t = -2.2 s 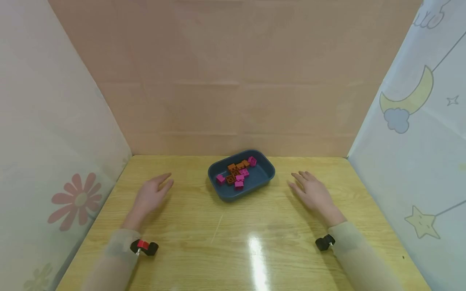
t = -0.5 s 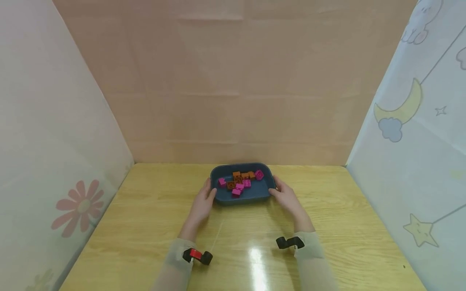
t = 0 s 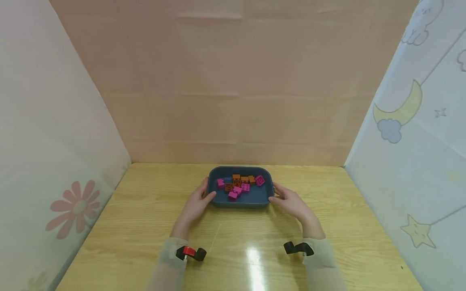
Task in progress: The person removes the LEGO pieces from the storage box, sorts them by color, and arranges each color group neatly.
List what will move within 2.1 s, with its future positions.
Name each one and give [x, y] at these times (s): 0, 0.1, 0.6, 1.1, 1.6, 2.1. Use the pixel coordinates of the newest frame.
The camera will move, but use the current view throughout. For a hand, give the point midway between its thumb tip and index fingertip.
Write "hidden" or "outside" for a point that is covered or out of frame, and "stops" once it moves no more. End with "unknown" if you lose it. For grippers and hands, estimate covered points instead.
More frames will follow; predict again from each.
right hand: [275, 190] [275, 190] [275, 188] [276, 188] [276, 188] [261, 177]

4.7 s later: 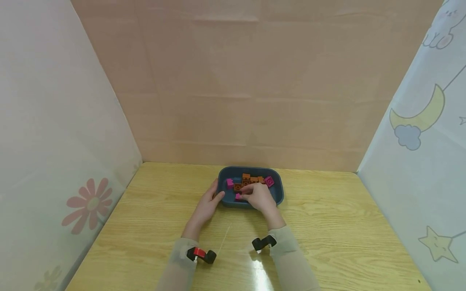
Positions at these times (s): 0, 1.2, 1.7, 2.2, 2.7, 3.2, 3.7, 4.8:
pink LEGO brick: [239, 196] [238, 197] [237, 195] [237, 196] [237, 197] [238, 192] [243, 197] [239, 220]
right hand: [242, 196] [242, 196] [241, 197] [241, 197] [240, 199] [240, 195] [245, 198] [240, 224]

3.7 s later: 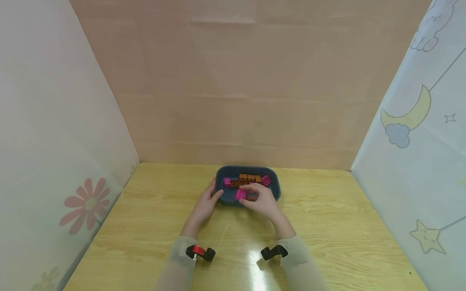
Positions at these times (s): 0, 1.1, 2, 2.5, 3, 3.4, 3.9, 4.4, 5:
pink LEGO brick: [241, 195] [237, 218] [229, 220] stops
right hand: [243, 196] [239, 221] [230, 223] [230, 223] [230, 223] [230, 223] [231, 222] [243, 216] [252, 188]

